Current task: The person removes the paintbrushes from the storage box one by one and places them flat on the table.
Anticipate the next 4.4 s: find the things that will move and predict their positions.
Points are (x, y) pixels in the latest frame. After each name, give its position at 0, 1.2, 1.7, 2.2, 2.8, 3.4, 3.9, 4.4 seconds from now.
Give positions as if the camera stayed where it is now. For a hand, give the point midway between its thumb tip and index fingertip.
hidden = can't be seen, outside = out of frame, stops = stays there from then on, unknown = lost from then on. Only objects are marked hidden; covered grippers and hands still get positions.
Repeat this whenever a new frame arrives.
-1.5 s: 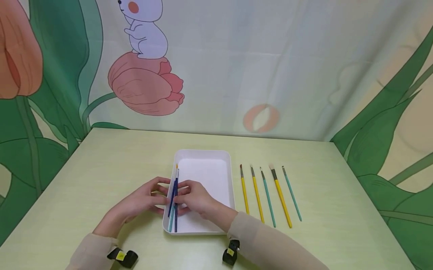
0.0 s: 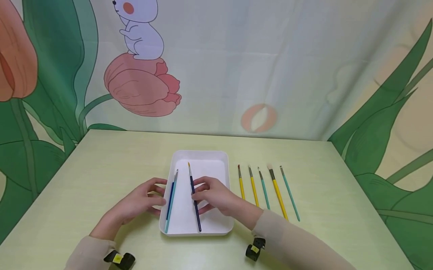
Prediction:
white plastic tray: (197, 193) hidden (193, 192) (191, 192) stops
navy paintbrush with orange bristles: (194, 197) (218, 189) (231, 184) (233, 188) (230, 194) stops
right hand: (190, 184) (212, 176) (223, 171) (226, 175) (222, 182) (224, 182) (223, 179) (217, 170)

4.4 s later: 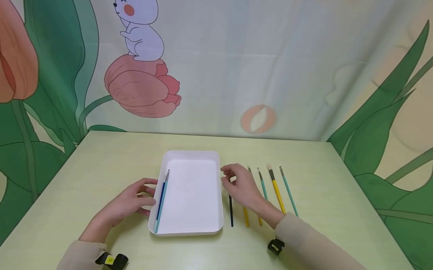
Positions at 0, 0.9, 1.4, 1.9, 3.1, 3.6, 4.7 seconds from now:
right hand: (217, 170) (191, 181) (183, 183) (171, 186) (164, 185) (161, 189) (161, 188)

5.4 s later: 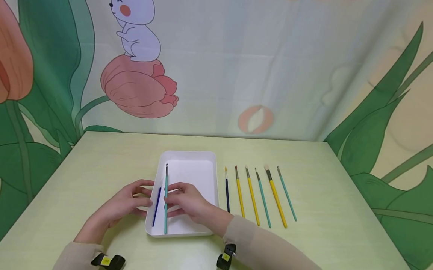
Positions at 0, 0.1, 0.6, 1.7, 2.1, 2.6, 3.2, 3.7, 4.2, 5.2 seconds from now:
teal paintbrush: (166, 199) (168, 198) (182, 194) (214, 187) (217, 189) (218, 191) (215, 194) stops
right hand: (166, 188) (168, 187) (179, 184) (208, 177) (211, 179) (212, 180) (210, 184) (211, 183) (211, 184) (206, 170)

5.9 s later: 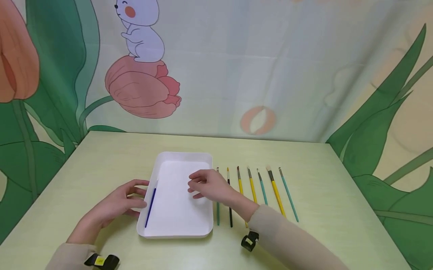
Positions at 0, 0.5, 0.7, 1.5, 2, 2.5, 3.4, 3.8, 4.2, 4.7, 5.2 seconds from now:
short blue paintbrush with white tip: (152, 202) (152, 202) (152, 202) (152, 202) (152, 202) (151, 209) (150, 208) (151, 208) (153, 207) (158, 206) (170, 201)
right hand: (188, 177) (174, 182) (170, 184) (164, 186) (161, 186) (161, 183) (154, 193) (151, 193) (153, 193) (158, 190) (168, 185)

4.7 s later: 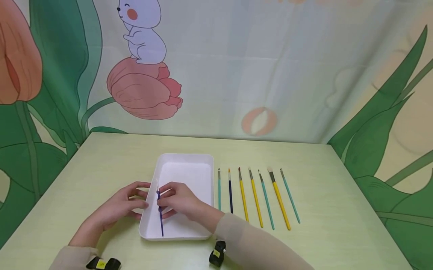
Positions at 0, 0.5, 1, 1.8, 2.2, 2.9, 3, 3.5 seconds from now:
white plastic tray: (181, 197) (178, 196) (177, 196) (172, 196) (170, 196) (169, 196) (169, 196) hidden
short blue paintbrush with white tip: (160, 207) (171, 202) (187, 193) (210, 186) (211, 188) (209, 191) (208, 192) hidden
left hand: (154, 187) (152, 187) (151, 187) (146, 187) stops
right hand: (159, 191) (169, 186) (184, 177) (205, 171) (206, 175) (204, 178) (203, 178) unknown

